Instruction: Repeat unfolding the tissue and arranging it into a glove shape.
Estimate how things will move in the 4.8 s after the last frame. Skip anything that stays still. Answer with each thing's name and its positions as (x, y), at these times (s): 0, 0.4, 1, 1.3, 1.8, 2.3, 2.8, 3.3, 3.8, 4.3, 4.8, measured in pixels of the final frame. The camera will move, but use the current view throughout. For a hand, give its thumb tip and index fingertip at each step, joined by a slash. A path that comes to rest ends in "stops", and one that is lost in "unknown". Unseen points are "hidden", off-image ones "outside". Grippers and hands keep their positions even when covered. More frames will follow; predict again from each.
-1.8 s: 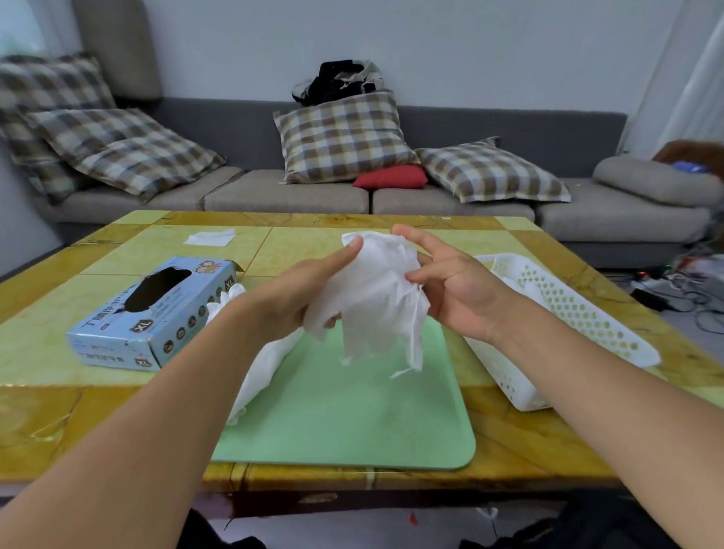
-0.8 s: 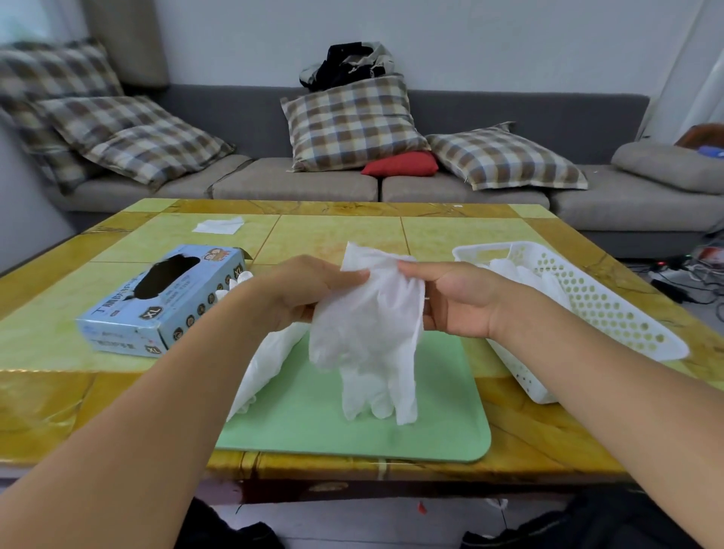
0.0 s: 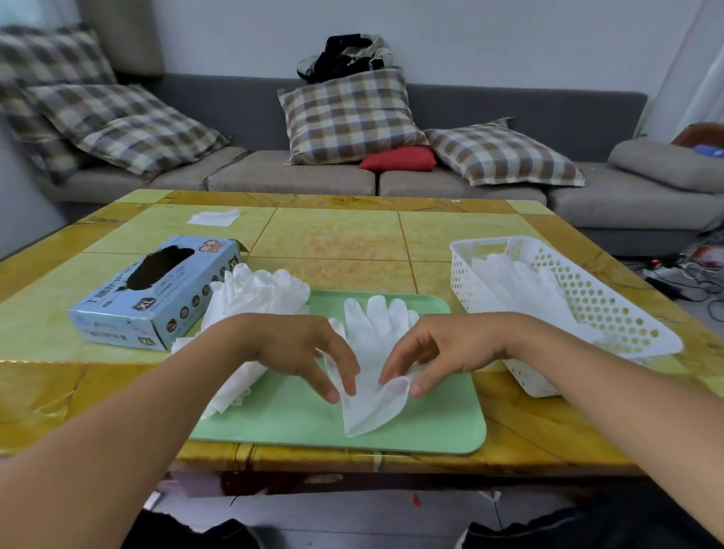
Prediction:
white disposable glove: (373, 360) (349, 377) stops
white disposable glove: hidden hidden (237, 339) (228, 337) (289, 300) (366, 295) (392, 312) (376, 206) (380, 323) (385, 347) (378, 359)
left hand: (341, 400)/(356, 394) (364, 354)/(359, 342) (248, 293)/(254, 287) (228, 301)/(237, 285) (240, 266)/(267, 278) (350, 234)/(345, 235) (395, 254)/(400, 273) (368, 180)/(364, 181) (366, 358)/(367, 352) (368, 404)/(369, 396) (343, 425)/(364, 413)
right hand: (404, 389)/(385, 382) (408, 325)/(402, 308) (262, 329)/(272, 309) (236, 351)/(236, 348) (305, 278)/(279, 287) (425, 204)/(337, 253) (401, 274)/(381, 264) (406, 183)/(393, 181) (401, 353)/(390, 354) (405, 400)/(395, 396) (406, 417)/(401, 405)

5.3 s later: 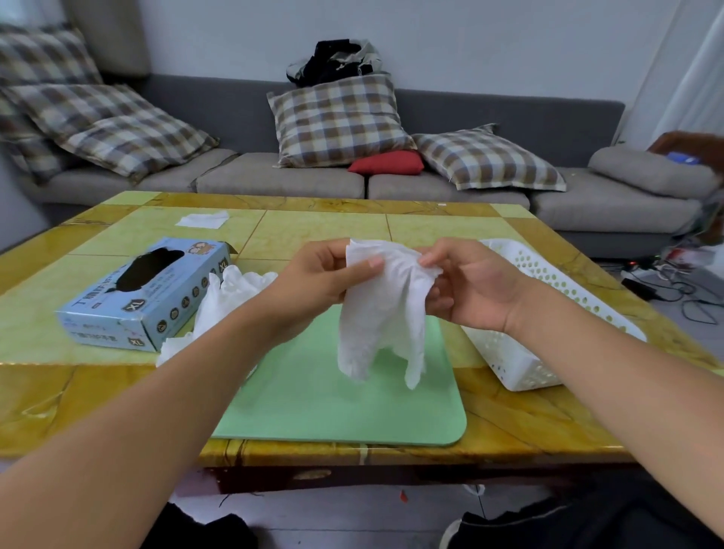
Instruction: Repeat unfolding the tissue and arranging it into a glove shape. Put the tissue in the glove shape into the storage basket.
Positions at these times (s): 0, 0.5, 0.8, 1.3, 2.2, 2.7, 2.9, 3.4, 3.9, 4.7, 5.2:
white disposable glove: (382, 308) (458, 259) (634, 250) (618, 180) (580, 311) hidden hidden hidden hidden hidden hidden
white disposable glove: (385, 303) (440, 257) (564, 246) (568, 182) (536, 310) (509, 299) (498, 295) stops
white disposable glove: hidden hidden hidden hidden hidden hidden (241, 332) (213, 336) (212, 341) (289, 316) (285, 297)
left hand: (380, 272)/(389, 268) (424, 187)/(430, 189) (523, 182)/(522, 175) (549, 147)/(544, 151) (515, 295)/(492, 291) (376, 253)/(381, 255) (246, 285)/(259, 277) (198, 310)/(208, 295) (171, 345)/(208, 323) (259, 319)/(272, 289) (260, 245)/(254, 248)
right hand: (415, 266)/(388, 269) (459, 195)/(438, 201) (571, 168)/(545, 171) (591, 143)/(585, 138) (522, 318)/(508, 291) (406, 248)/(399, 233) (291, 315)/(291, 291) (225, 367)/(224, 366) (229, 375)/(224, 370) (316, 276)/(294, 282) (319, 260)/(305, 265)

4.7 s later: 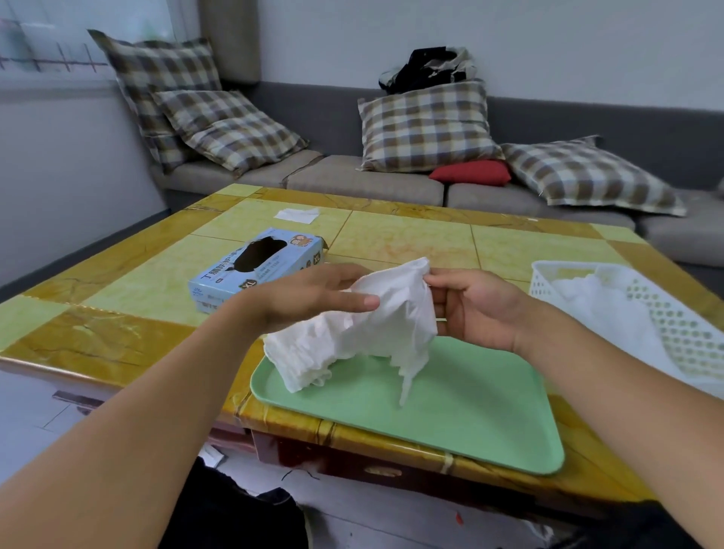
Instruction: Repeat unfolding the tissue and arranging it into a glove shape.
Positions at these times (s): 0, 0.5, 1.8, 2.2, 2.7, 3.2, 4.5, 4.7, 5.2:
white disposable glove: (390, 315) (390, 295) (486, 339) (537, 224) (495, 365) (508, 399) stops
white disposable glove: hidden hidden hidden hidden hidden (342, 326) (457, 283) (469, 297) (462, 342)
left hand: (370, 313)/(376, 286) (368, 243)/(362, 245) (467, 290)/(457, 307) (485, 218)/(494, 213) (435, 406)/(440, 399) (385, 292)/(390, 289) (461, 251)/(455, 243) (485, 280)/(474, 255) (463, 292)/(458, 292)
right hand: (420, 279)/(399, 283) (429, 264)/(413, 267) (490, 296)/(478, 298) (533, 219)/(523, 210) (483, 423)/(468, 411) (447, 349)/(452, 349) (478, 273)/(453, 271) (489, 264)/(473, 258) (482, 300)/(478, 299)

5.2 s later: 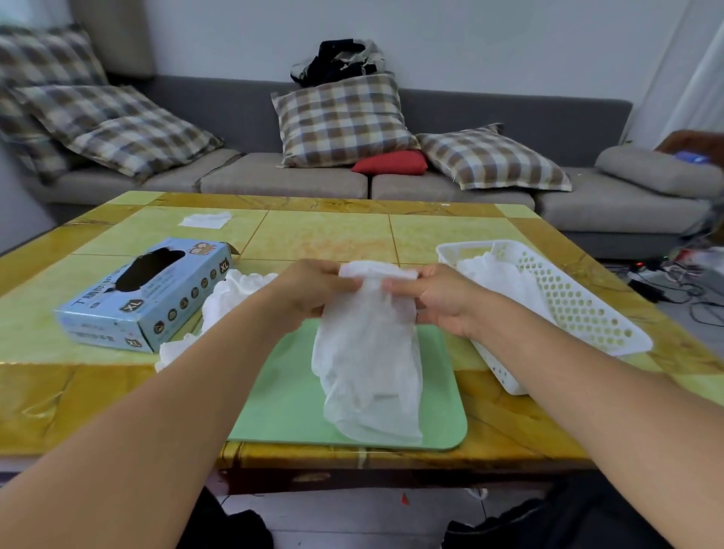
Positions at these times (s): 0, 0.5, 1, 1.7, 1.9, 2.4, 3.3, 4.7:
white disposable glove: (376, 413) (376, 413) (376, 413) (376, 413) (376, 413) (376, 413) (379, 401) (402, 292)
white disposable glove: (369, 334) (374, 325) (379, 346) (371, 371) (372, 371) (375, 373) (381, 370) (399, 283)
left hand: (363, 283)/(361, 284) (351, 336)/(358, 328) (359, 386)/(365, 376) (343, 323)/(327, 311) (344, 337)/(331, 334) (337, 337)/(324, 341) (366, 430)/(354, 416) (384, 225)/(385, 227)
right hand: (381, 290)/(380, 288) (398, 344)/(394, 336) (401, 380)/(398, 375) (382, 348)/(378, 348) (355, 319)/(370, 322) (354, 310)/(356, 317) (408, 427)/(409, 415) (444, 203)/(394, 228)

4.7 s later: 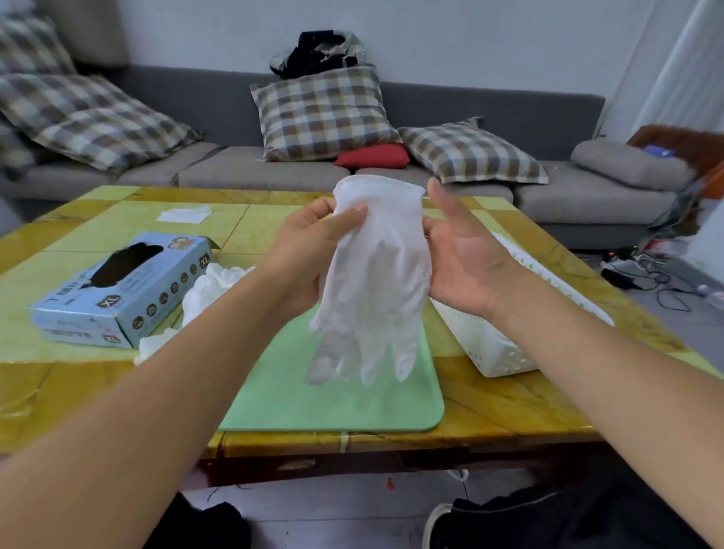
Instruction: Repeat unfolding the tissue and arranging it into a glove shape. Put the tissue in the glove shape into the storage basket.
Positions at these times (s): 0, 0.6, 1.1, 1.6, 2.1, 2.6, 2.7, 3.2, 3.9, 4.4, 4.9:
white disposable glove: (376, 277) (527, 217) (540, 155) (531, 281) hidden hidden hidden hidden hidden hidden hidden
white disposable glove: (378, 272) (523, 211) (537, 151) (510, 280) (496, 279) (479, 285) stops
white disposable glove: hidden hidden hidden hidden hidden hidden (218, 328) (204, 324) (225, 339) (231, 349) (328, 296)
left hand: (362, 215)/(364, 217) (467, 149)/(482, 155) (501, 131)/(512, 135) (490, 303)/(501, 304) (477, 296)/(453, 307) (284, 259)/(292, 263) (234, 281)/(243, 281) (191, 305)/(209, 280) (180, 311)/(208, 300) (205, 336)/(212, 305) (316, 243)/(320, 254)
right hand: (418, 193)/(372, 218) (528, 170)/(508, 157) (549, 154)/(544, 140) (523, 308)/(511, 306) (490, 339)/(462, 285) (313, 302)/(311, 288) (265, 320)/(261, 284) (227, 326)/(226, 317) (269, 362)/(269, 365) (250, 382)/(253, 385) (353, 209)/(289, 250)

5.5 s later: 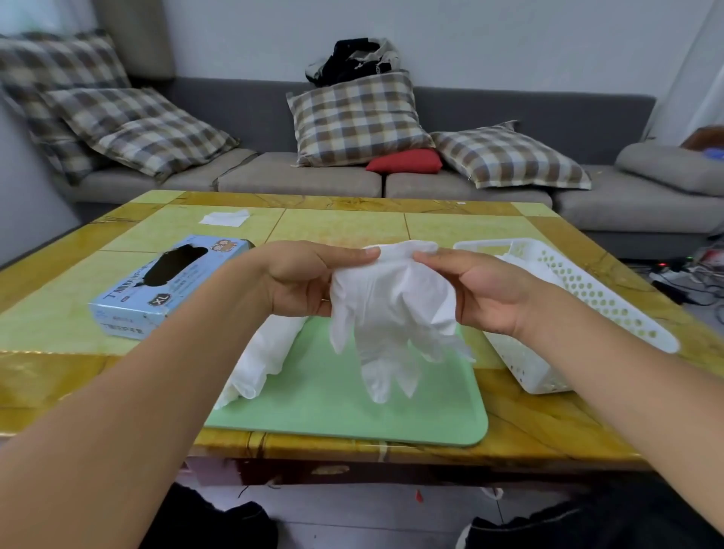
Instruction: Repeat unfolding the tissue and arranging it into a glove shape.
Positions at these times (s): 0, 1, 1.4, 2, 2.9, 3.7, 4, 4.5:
white disposable glove: (394, 308) (391, 332) (391, 374) (379, 397) stops
white disposable glove: hidden hidden (255, 316) (255, 316) (255, 330) (389, 300) (401, 301) (403, 316)
left hand: (376, 261)/(384, 271) (366, 370)/(371, 365) (371, 416)/(382, 400) (214, 307)/(249, 294) (217, 324)/(252, 292) (371, 254)/(372, 252) (381, 247)/(383, 245) (381, 259)/(397, 257)
right hand: (414, 256)/(389, 262) (410, 367)/(407, 365) (393, 390)/(395, 391) (233, 383)/(243, 359) (281, 360)/(277, 363) (412, 215)/(359, 247) (412, 252)/(396, 248) (403, 259)/(379, 263)

